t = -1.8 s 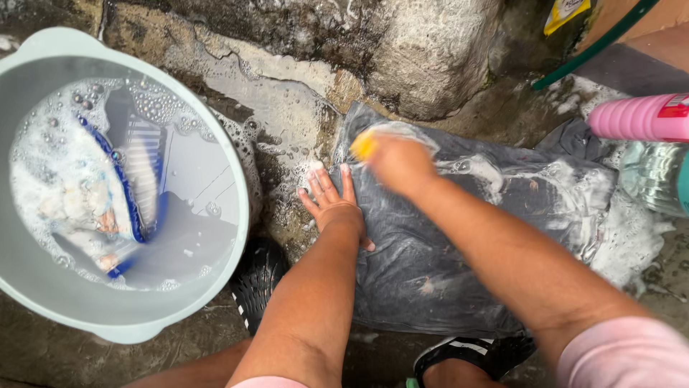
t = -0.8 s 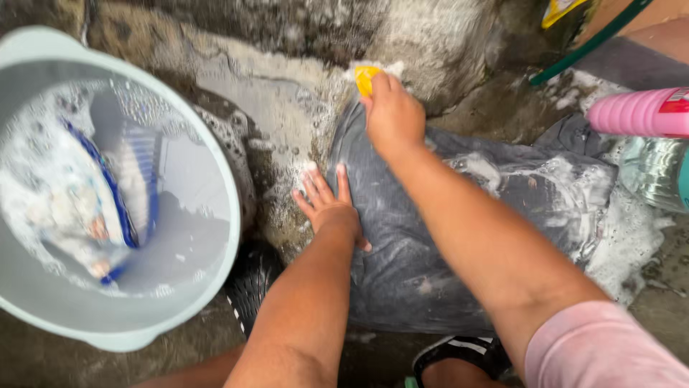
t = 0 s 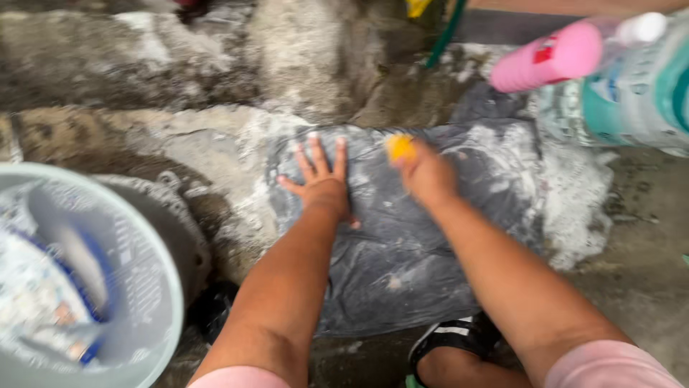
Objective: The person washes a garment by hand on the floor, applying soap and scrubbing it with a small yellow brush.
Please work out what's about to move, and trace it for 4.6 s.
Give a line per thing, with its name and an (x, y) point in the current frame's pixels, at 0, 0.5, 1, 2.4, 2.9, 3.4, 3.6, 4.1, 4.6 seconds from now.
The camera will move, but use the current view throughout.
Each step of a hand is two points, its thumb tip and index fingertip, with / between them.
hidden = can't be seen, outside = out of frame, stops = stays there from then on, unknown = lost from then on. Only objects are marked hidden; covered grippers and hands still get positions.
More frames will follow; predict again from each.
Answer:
gray shirt: (401, 221) (400, 220) (401, 222) (404, 265) (395, 260) (404, 244) (406, 244) (396, 237) (396, 229)
small yellow scrub brush: (402, 149) (437, 136) (443, 132) (435, 197) (444, 222) (465, 202) (396, 201) (390, 168) (395, 139)
left hand: (356, 226)/(339, 141) (354, 230)/(334, 140) (358, 229)/(337, 138) (297, 248)/(284, 212) (380, 156)/(374, 150) (353, 156)/(336, 136) (365, 245)/(352, 185) (367, 264)/(341, 179) (368, 259)/(341, 176)
right hand: (397, 162)/(407, 160) (434, 147)/(443, 140) (437, 138)/(449, 130) (426, 201)/(437, 204) (459, 204)/(480, 178) (477, 190)/(491, 190) (397, 218)/(403, 202) (390, 181)/(404, 167) (394, 155)/(410, 144)

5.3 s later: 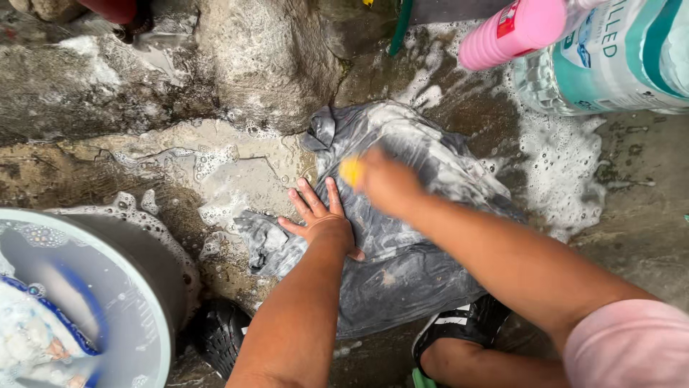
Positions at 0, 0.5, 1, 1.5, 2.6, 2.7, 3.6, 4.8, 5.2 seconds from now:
gray shirt: (388, 221) (395, 220) (402, 215) (408, 221) (392, 226) (387, 225) (363, 197) (373, 202) (381, 202)
small yellow scrub brush: (352, 170) (449, 127) (375, 190) (419, 103) (434, 233) (426, 232) (487, 174) (511, 156) (535, 197)
left hand: (364, 257)/(325, 177) (348, 236)/(348, 163) (403, 233)/(344, 163) (406, 241)/(349, 171) (415, 306)/(428, 257) (423, 305)/(430, 259) (406, 251)/(400, 245) (406, 255)/(403, 245) (412, 256)/(412, 240)
right hand: (383, 142)/(388, 125) (426, 152)/(445, 138) (389, 184)/(396, 167) (407, 120)/(420, 106) (433, 244)/(437, 228) (433, 244)/(431, 228) (486, 185)/(492, 179) (513, 167)/(511, 155) (527, 209)/(540, 197)

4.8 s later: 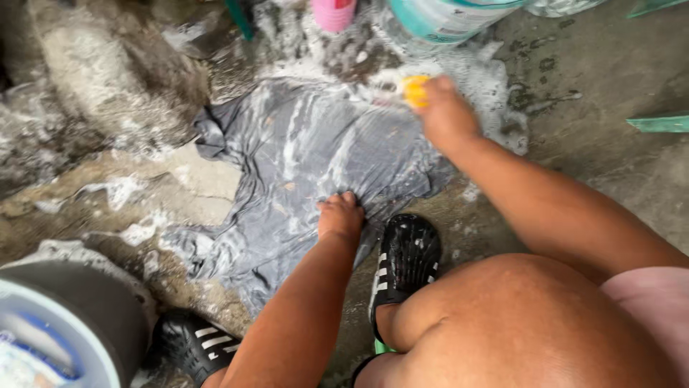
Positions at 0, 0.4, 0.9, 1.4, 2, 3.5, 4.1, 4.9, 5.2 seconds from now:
gray shirt: (307, 178) (306, 176) (312, 172) (316, 173) (306, 171) (265, 241) (278, 207) (281, 188) (239, 134)
small yellow scrub brush: (418, 92) (451, 125) (495, 180) (511, 177) (397, 146) (388, 247) (353, 252) (426, 177) outside
left hand: (353, 220)/(352, 211) (351, 219)/(351, 204) (364, 217)/(362, 208) (381, 214)/(375, 204) (369, 224)/(377, 214) (369, 317)/(359, 294) (279, 275)/(285, 255) (264, 278)/(256, 255) outside
right hand: (422, 103)/(419, 90) (447, 140)/(456, 124) (430, 179)/(436, 172) (444, 175)/(446, 170) (402, 155)/(393, 144) (354, 293)/(362, 258) (362, 283)/(357, 261) (419, 205)/(413, 178) (581, 33)/outside

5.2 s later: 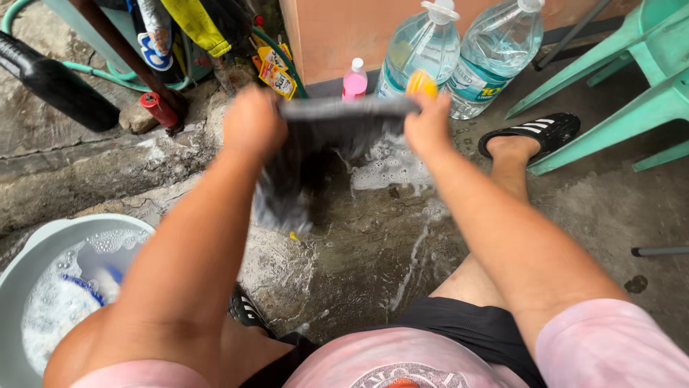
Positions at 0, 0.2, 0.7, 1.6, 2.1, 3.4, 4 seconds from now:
gray shirt: (318, 145) (335, 110) (336, 223) (335, 242) (331, 251) (339, 249) (341, 238)
small yellow scrub brush: (422, 86) (430, 64) (397, 254) (402, 234) (371, 203) (380, 184) (367, 193)
left hand: (273, 115)/(279, 107) (271, 103)/(271, 83) (321, 298)/(313, 281) (289, 224)/(287, 229) (319, 229)/(305, 230) (318, 220)/(312, 218) (361, 213)/(365, 199)
right hand: (415, 114)/(410, 94) (424, 104)/(414, 84) (402, 275)/(395, 271) (402, 252)/(403, 248) (352, 222)/(358, 211) (378, 201)/(381, 197) (368, 209)/(371, 203)

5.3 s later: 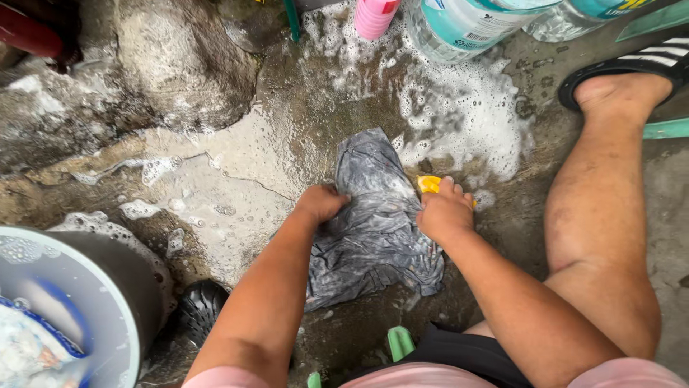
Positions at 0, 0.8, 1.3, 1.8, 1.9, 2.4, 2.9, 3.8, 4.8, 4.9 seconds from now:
gray shirt: (371, 226) (372, 233) (385, 267) (387, 305) (386, 300) (402, 294) (376, 228) (392, 345) outside outside
small yellow scrub brush: (435, 186) (384, 127) (444, 150) (408, 199) (422, 200) (502, 244) (447, 121) (461, 238) (459, 327) (529, 335)
left hand: (348, 193)/(337, 197) (354, 158)/(349, 155) (407, 213)/(403, 204) (421, 269)/(422, 260) (402, 271)/(403, 250) (365, 305)/(374, 288) (359, 151)/(361, 142) (361, 342)/(365, 327) (360, 332)/(369, 313) (352, 322)/(363, 303)
right hand: (417, 216)/(426, 205) (388, 160)/(391, 154) (429, 209)/(425, 166) (425, 266)/(409, 240) (439, 259)/(426, 238) (500, 290)/(493, 272) (434, 155)/(437, 135) (456, 294)/(455, 273) (463, 376)/(475, 361) (499, 380)/(502, 364)

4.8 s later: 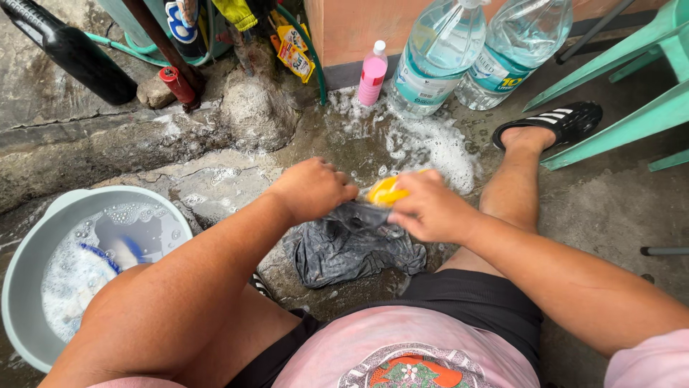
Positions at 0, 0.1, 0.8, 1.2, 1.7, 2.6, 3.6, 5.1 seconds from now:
gray shirt: (353, 242) (355, 243) (338, 241) (343, 242) (348, 248) (365, 219) (352, 216) (349, 221)
small yellow scrub brush: (388, 192) (409, 168) (371, 220) (388, 244) (413, 217) (450, 176) (375, 165) (360, 185)
left hand: (337, 199)/(343, 195) (333, 195)/(340, 190) (330, 219)/(336, 208) (314, 197)/(327, 190) (326, 227)/(332, 216) (366, 178)/(370, 178) (343, 208)/(350, 199) (349, 209)/(347, 204)
right hand: (393, 225)/(399, 218) (403, 202)/(403, 194) (389, 246)/(389, 240) (391, 238)/(387, 220) (377, 246)/(378, 232) (446, 172)/(440, 174) (376, 174)/(377, 169) (365, 191)/(363, 182)

